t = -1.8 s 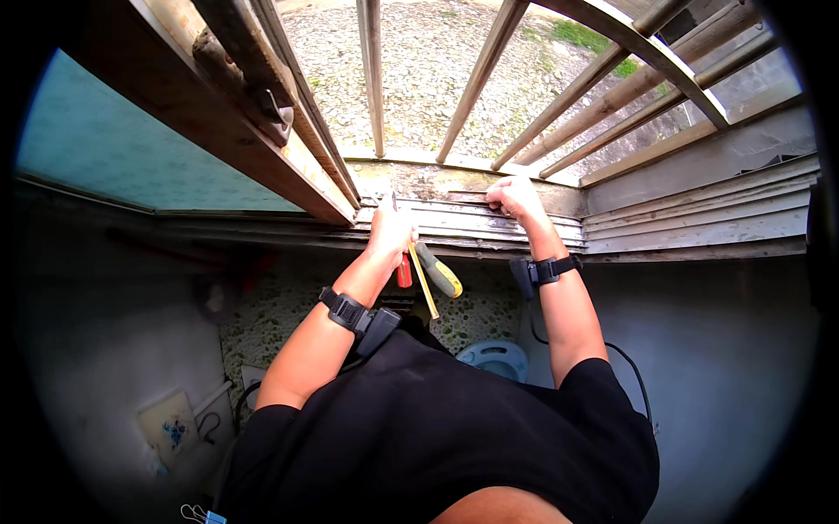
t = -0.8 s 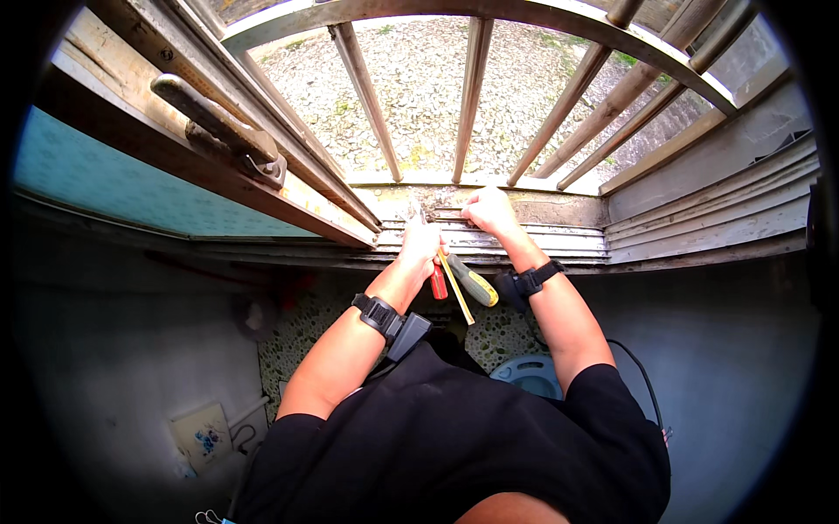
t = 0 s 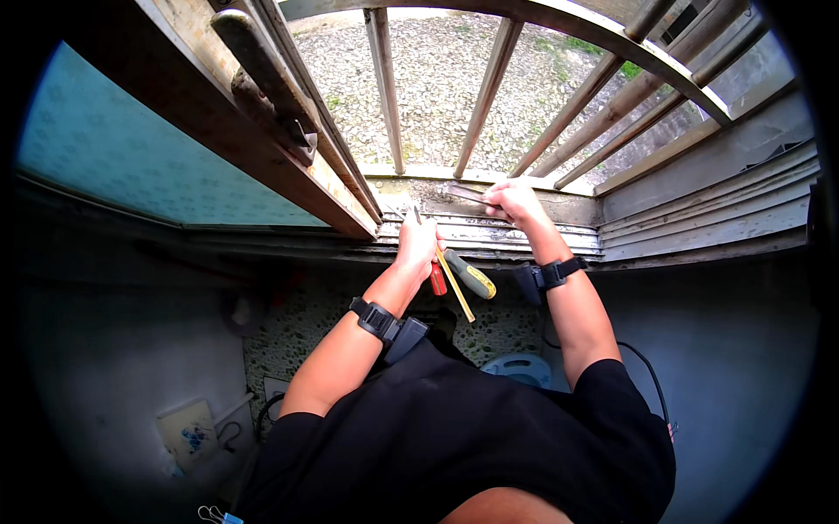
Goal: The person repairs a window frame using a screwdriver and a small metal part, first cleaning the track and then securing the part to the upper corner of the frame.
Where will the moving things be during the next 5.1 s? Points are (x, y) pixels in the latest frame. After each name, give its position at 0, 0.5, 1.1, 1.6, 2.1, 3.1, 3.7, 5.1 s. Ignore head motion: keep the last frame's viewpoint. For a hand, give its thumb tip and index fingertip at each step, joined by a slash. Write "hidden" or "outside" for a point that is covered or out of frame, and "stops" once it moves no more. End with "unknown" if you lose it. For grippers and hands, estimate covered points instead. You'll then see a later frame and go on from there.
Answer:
bunch of two screwdrivers and a bamboo stick: (444, 265) (448, 249) (445, 256) (440, 243) (443, 237) (444, 245) (434, 255) (434, 251)
small metal channel piece: (473, 194) (457, 199) (443, 197) (486, 198) (454, 190) (443, 192) (460, 191) (444, 171)
left hand: (433, 224)/(431, 222) (432, 213)/(427, 206) (432, 216)/(416, 197) (423, 203)/(417, 197) (429, 198)/(422, 196) (433, 207)/(417, 189) (421, 213)/(419, 210) (419, 208)/(412, 197)
right hand: (486, 196)/(485, 198) (470, 200)/(470, 203) (455, 191)/(455, 194) (496, 197)/(498, 202) (467, 192)/(469, 195) (450, 192)/(451, 195) (472, 195)/(472, 198) (458, 178)/(461, 180)

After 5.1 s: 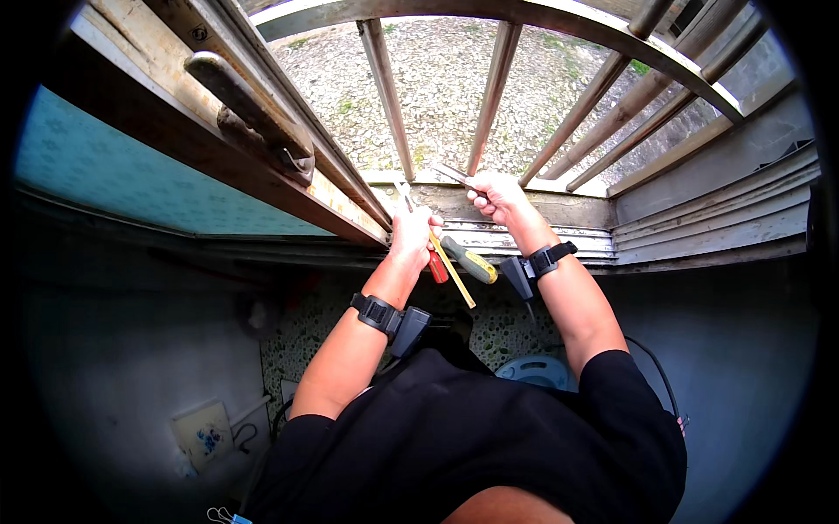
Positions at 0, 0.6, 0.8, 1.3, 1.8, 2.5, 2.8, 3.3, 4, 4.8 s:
bunch of two screwdrivers and a bamboo stick: (446, 257) (446, 252) (445, 253) (437, 266) (432, 279) (437, 275) (435, 280) (427, 286) (430, 280) (441, 283)
small metal channel piece: (455, 176) (463, 197) (461, 197) (465, 204) (463, 209) (447, 207) (459, 174) (491, 211) (441, 214) (444, 212)
left hand: (430, 215)/(423, 203) (432, 212)/(420, 197) (433, 212)/(420, 196) (434, 221)/(432, 217) (430, 235)/(431, 241) (436, 232)/(437, 234) (429, 232)/(427, 224) (426, 244)/(425, 235) (423, 236)/(427, 238) (437, 240)/(440, 239)
right hand: (469, 182)/(472, 184) (474, 197)/(475, 201) (473, 198)/(475, 201) (478, 199)/(479, 203) (477, 207)/(480, 213) (458, 207)/(461, 212) (462, 184)/(465, 189) (502, 208)/(506, 213) (459, 212)/(465, 217) (458, 209)/(462, 215)

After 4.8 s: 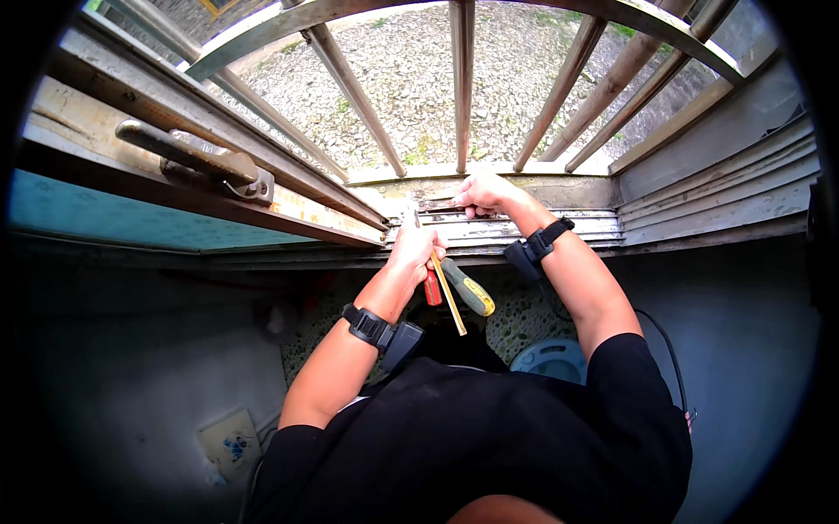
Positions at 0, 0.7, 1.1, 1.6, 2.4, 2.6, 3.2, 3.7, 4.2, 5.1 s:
bunch of two screwdrivers and a bamboo stick: (443, 278) (436, 289) (437, 288) (437, 283) (437, 281) (435, 271) (430, 296) (418, 313) (413, 317) (421, 317)
small metal channel piece: (442, 204) (495, 209) (485, 213) (454, 214) (454, 177) (464, 194) (426, 193) (430, 200) (408, 193) (412, 182)
left hand: (436, 234)/(438, 232) (433, 246)/(434, 239) (434, 242)/(439, 244) (439, 240)/(440, 237) (428, 235)/(430, 233) (426, 228)/(429, 231) (429, 251)/(417, 220) (423, 273)/(422, 241) (421, 278)/(423, 250) (430, 273)/(434, 241)
right hand: (456, 200)/(460, 206) (510, 206)/(516, 212) (497, 213)/(504, 213) (467, 215)/(473, 215) (464, 175)/(468, 186) (474, 192)/(480, 201) (441, 204)/(440, 197) (445, 209)/(435, 201) (419, 200)/(417, 195) (433, 186)/(430, 184)

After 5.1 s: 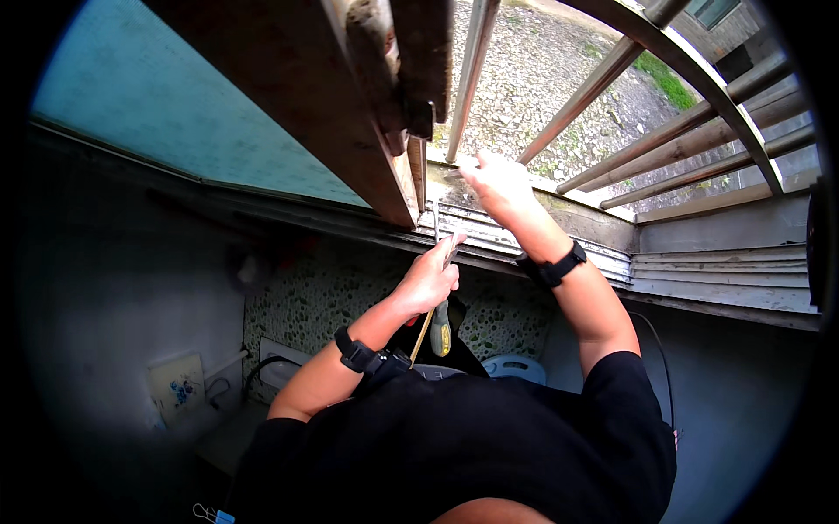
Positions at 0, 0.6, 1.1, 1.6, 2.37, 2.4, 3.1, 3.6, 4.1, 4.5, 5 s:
bunch of two screwdrivers and a bamboo stick: (431, 310) (438, 306) (443, 301) (442, 302) (447, 305) (448, 304) (442, 304) (441, 306) (442, 308) (445, 299) (448, 295)
small metal channel piece: (459, 172) (486, 164) (512, 194) (477, 194) (476, 195) (479, 190) (474, 195) (476, 200) (481, 200) (490, 199) (477, 202)
left hand: (454, 269)/(463, 237) (458, 263)/(464, 226) (458, 255)/(455, 216) (455, 259)/(450, 219) (461, 258)/(459, 218) (461, 258)/(459, 218) (455, 258)/(452, 218) (455, 264)/(453, 224) (453, 266)/(453, 226) (457, 257)/(453, 218) (457, 251)/(450, 214)
right hand: (479, 182)/(476, 179) (501, 178)/(489, 167) (529, 202)/(523, 192) (485, 214)/(478, 197) (489, 206)/(481, 194) (489, 203)/(484, 194) (499, 211)/(482, 203) (498, 206)/(479, 204) (503, 204)/(486, 204) (502, 203)/(487, 196) (490, 220)/(479, 207)

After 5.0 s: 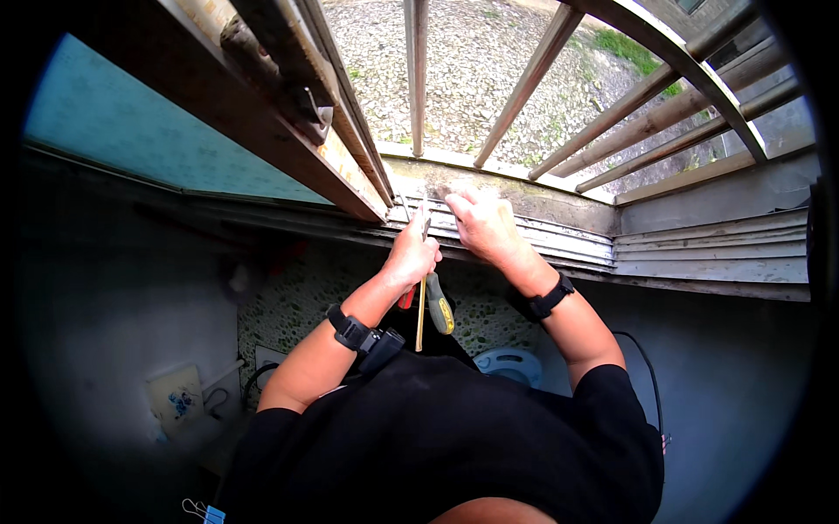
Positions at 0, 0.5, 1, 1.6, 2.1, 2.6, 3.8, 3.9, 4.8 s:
bunch of two screwdrivers and a bamboo stick: (425, 288) (428, 282) (430, 274) (438, 261) (448, 263) (438, 278) (436, 256) (434, 265) (431, 289)
small metal channel piece: (447, 194) (453, 190) (486, 193) (464, 192) (456, 193) (463, 176) (470, 167) (488, 179) (552, 211)
left hand: (431, 244)/(424, 208) (434, 237)/(427, 202) (435, 227)/(436, 220) (440, 220)/(442, 220) (447, 224)/(431, 199) (439, 230)/(439, 223) (443, 210)/(426, 169) (441, 217)/(425, 181) (452, 233)/(450, 240)
right hand: (461, 211)/(450, 198) (464, 200)/(460, 197) (507, 190)/(509, 194) (485, 188)/(483, 193) (470, 189)/(468, 193) (487, 176)/(481, 182) (489, 177)/(480, 180) (510, 188)/(502, 190) (559, 217)/(562, 213)

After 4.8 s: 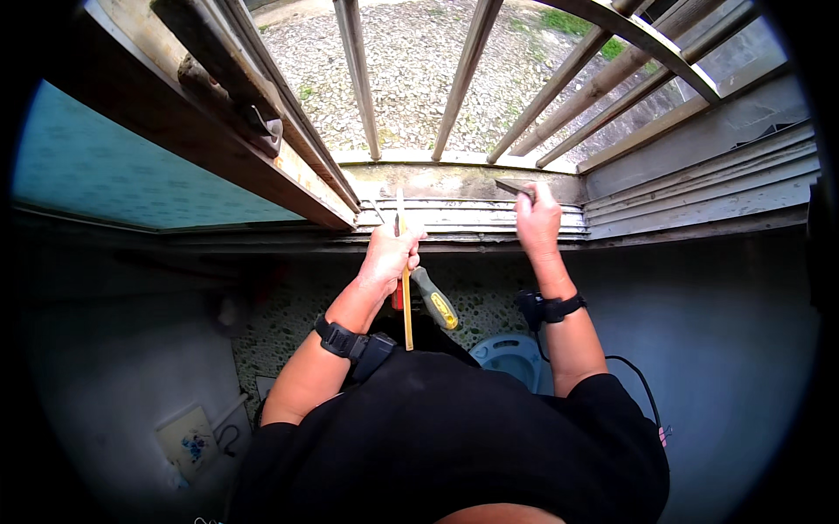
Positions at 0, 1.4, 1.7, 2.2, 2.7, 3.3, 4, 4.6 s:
bunch of two screwdrivers and a bamboo stick: (410, 286) (403, 302) (401, 297) (415, 301) (436, 304) (451, 296) (464, 288) (467, 286)
small metal channel piece: (515, 190) (459, 256) (423, 273) (426, 275) (449, 271) (462, 258) (476, 240) (469, 233)
left hand: (421, 228)/(420, 235) (421, 272)/(424, 276) (414, 274)/(417, 266) (419, 262)/(428, 266) (453, 264)/(461, 264) (471, 247)/(473, 256) (453, 211)/(470, 221) (451, 204)/(463, 216)
right hand: (524, 195)/(526, 190) (489, 258)/(487, 254) (441, 283)/(433, 283) (436, 291)/(428, 288) (454, 301)/(449, 293) (475, 286)/(460, 275) (482, 292)/(466, 298) (509, 285)/(477, 283)

